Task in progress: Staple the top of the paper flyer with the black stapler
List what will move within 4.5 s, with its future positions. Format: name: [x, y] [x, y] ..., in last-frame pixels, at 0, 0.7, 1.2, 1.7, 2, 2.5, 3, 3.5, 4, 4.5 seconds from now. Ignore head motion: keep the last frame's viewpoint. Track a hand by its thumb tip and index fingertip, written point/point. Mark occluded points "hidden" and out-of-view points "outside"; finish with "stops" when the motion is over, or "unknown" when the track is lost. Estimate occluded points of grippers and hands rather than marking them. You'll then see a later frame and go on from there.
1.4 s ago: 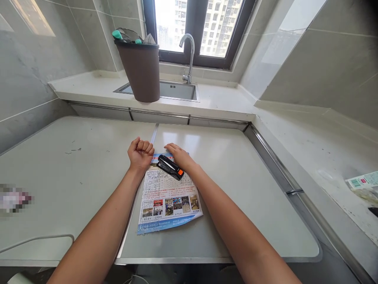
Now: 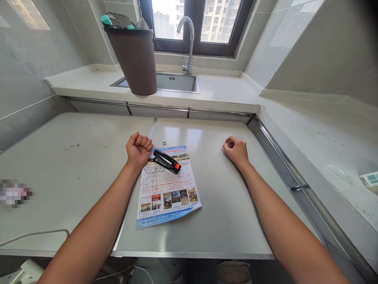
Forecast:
printed paper flyer: [167, 187] [167, 187] [167, 187] [167, 187] [167, 187] [187, 186] [194, 186] [198, 186] stops
black stapler with orange button: [167, 162] [167, 162] [167, 162] [167, 162] [167, 162] [189, 161] [196, 157] stops
left hand: [140, 132]/[135, 146] [142, 132]/[136, 146] [144, 133]/[137, 146] [145, 133]/[138, 147] [147, 133]/[139, 147] [176, 153]/[163, 160] [180, 159]/[178, 162] [184, 166]/[184, 157] stops
right hand: [225, 145]/[225, 145] [218, 147]/[230, 149] [218, 148]/[229, 151] [198, 151]/[197, 156] [174, 176]/[171, 161] [195, 172]/[193, 165] [201, 163]/[199, 156] [203, 161]/[201, 155] [210, 155]/[207, 154] [212, 157]/[206, 155]

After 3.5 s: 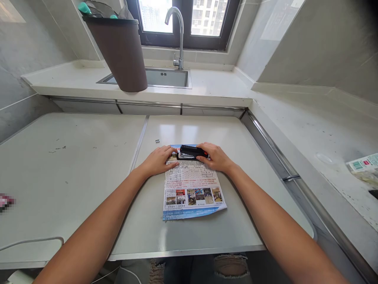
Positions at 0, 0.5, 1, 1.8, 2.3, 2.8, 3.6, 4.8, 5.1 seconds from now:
left hand: [178, 163]/[178, 154] [177, 160]/[179, 154] [178, 160]/[178, 155] [178, 160]/[178, 154] [175, 153]/[173, 149] [168, 142]/[172, 143] [160, 144]/[161, 136] [180, 164]/[184, 154] [179, 164]/[184, 155]
right hand: [197, 157]/[195, 151] [203, 151]/[200, 150] [205, 152]/[200, 151] [202, 147]/[201, 151] [193, 156]/[190, 149] [193, 157]/[182, 154] [197, 154]/[197, 152] [182, 163]/[177, 165] [182, 164]/[176, 167]

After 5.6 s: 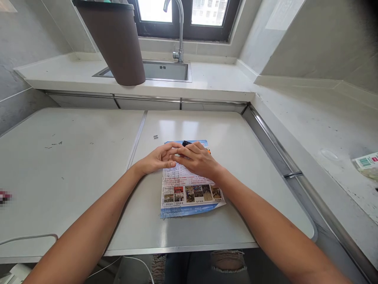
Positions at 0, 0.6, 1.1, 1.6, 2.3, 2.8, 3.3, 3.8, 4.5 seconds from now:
black stapler with orange button: [191, 148] [195, 151] [195, 151] [191, 149] [190, 150] [190, 148] [199, 146] [188, 159] [213, 136]
left hand: [176, 165]/[184, 148] [159, 137]/[158, 141] [157, 141]/[159, 142] [170, 144]/[174, 140] [173, 148]/[176, 147] [175, 149]/[177, 146] [174, 149]/[178, 149] [178, 157]/[176, 153] [168, 147]/[173, 146]
right hand: [182, 157]/[174, 160] [226, 131]/[223, 130] [227, 134]/[225, 129] [188, 152]/[185, 143] [188, 151]/[185, 143] [188, 151]/[185, 143] [194, 150]/[193, 142] [184, 161]/[180, 152] [211, 134]/[212, 129]

